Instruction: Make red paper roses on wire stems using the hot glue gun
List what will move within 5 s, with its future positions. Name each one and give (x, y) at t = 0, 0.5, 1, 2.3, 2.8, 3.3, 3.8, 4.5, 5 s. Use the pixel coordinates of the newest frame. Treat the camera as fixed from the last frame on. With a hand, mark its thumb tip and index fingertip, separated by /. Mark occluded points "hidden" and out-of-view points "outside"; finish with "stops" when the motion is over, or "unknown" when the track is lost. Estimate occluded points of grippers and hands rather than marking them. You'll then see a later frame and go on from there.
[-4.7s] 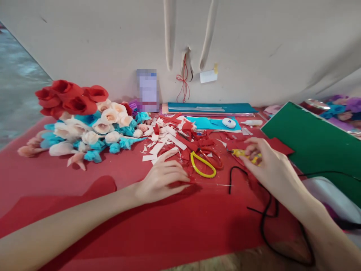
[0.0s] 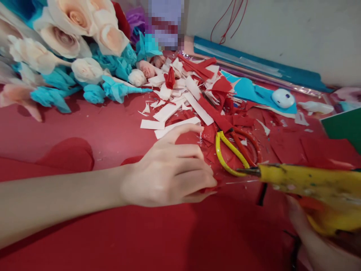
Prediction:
yellow hot glue gun: hidden (320, 159) (307, 162) stops
red paper rose bud: (212, 186) (215, 189) (219, 201) (223, 198) (226, 204) (229, 209) (229, 206) (224, 197) (219, 167)
thin wire stem: (240, 182) (258, 196) (273, 213) (245, 205) hidden hidden hidden hidden (313, 202)
left hand: (213, 185)/(209, 185) (217, 191)/(218, 192) (223, 205)/(220, 203) (218, 207)/(218, 205) (215, 212)/(225, 219) (235, 231)/(249, 222) (241, 225)/(253, 220) (234, 214)/(237, 204) (225, 173)/(231, 169)

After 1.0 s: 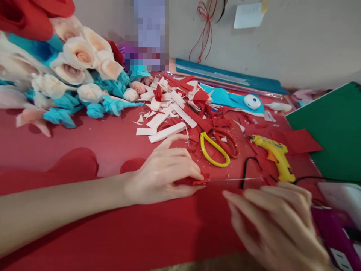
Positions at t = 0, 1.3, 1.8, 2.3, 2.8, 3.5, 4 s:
red paper rose bud: (200, 179) (204, 178) (207, 183) (207, 183) (205, 179) (203, 176) (196, 153)
thin wire stem: (234, 179) (217, 179) hidden hidden hidden hidden (265, 172)
left hand: (203, 181)/(201, 180) (200, 184)/(201, 184) (198, 188)/(205, 192) (211, 196)/(218, 187) (214, 192)/(220, 185) (210, 186)/(212, 179) (201, 157)/(204, 154)

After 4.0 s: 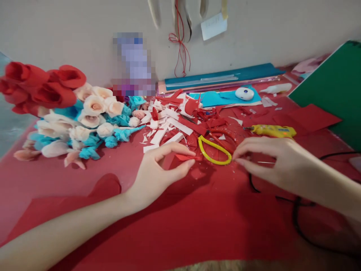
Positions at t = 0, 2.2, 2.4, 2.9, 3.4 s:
red paper rose bud: (186, 158) (181, 166) (185, 167) (186, 167) (186, 170)
thin wire stem: (257, 162) (231, 176) (233, 177) (233, 177) (230, 175)
left hand: (191, 161)/(193, 157) (187, 175)/(195, 165) (193, 178)/(201, 167) (196, 178)/(203, 164) (193, 180)/(205, 167)
right hand: (240, 160)/(238, 163) (277, 204)/(255, 183) (273, 201)/(259, 182) (275, 207)/(255, 182) (268, 194)/(251, 182)

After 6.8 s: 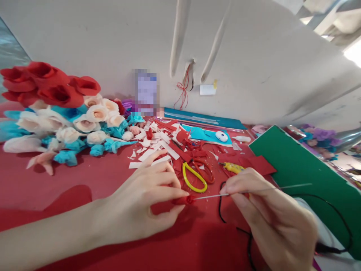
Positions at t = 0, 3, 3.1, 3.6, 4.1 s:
red paper rose bud: (185, 199) (197, 186) (196, 181) (193, 188) (192, 187)
thin wire stem: (248, 192) hidden (235, 161) (212, 167) (209, 171)
left hand: (180, 201)/(187, 203) (182, 193)/(194, 200) (176, 180)/(194, 184) (180, 202)/(185, 200) (177, 198)/(182, 199)

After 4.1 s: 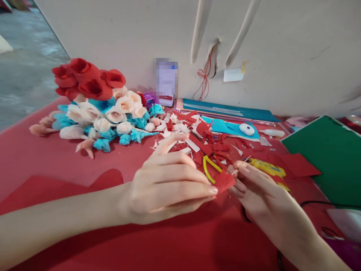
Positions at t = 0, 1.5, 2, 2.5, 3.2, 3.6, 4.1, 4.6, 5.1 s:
red paper rose bud: (224, 182) (221, 180) (222, 177) (221, 178) (222, 169) (225, 178) (234, 182) (225, 165) (215, 176)
thin wire stem: (240, 166) (240, 180) (250, 174) (243, 180) hidden hidden hidden hidden hidden
left hand: (207, 192)/(213, 194) (210, 185)/(206, 191) (210, 185)/(205, 191) (210, 187)/(207, 194) (211, 180)/(213, 187) (215, 191)/(226, 197) (220, 200)/(225, 194) (209, 175)/(217, 171) (212, 186)/(219, 185)
right hand: (241, 168)/(240, 177) (246, 174)/(245, 176) (270, 171)/(274, 168) (253, 177)/(255, 182) (256, 177)/(248, 164) (206, 201)/(206, 206) (213, 199)/(212, 207) (212, 193)/(207, 196) (210, 204)/(203, 209)

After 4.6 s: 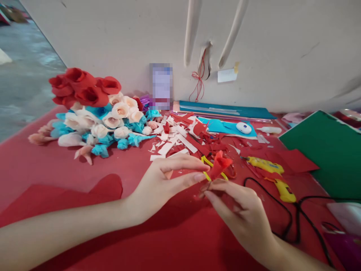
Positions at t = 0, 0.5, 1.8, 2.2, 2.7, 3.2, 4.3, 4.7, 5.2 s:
red paper rose bud: (220, 165) (210, 176) (208, 188) (207, 186) (204, 185) (201, 191) (200, 188) (200, 189) (199, 191)
left hand: (203, 175)/(210, 171) (206, 186)/(213, 184) (211, 204)/(216, 198) (210, 201)/(216, 199) (211, 202)/(217, 192) (212, 208)/(216, 194) (203, 193)/(205, 192) (202, 193)/(204, 191) (200, 195)/(206, 193)
right hand: (208, 193)/(203, 196) (206, 203)/(199, 209) (212, 200)/(209, 217) (213, 199)/(209, 213) (211, 197)/(209, 213) (213, 202)/(213, 215) (213, 198)/(210, 199) (214, 196)/(212, 204) (215, 197)/(214, 206)

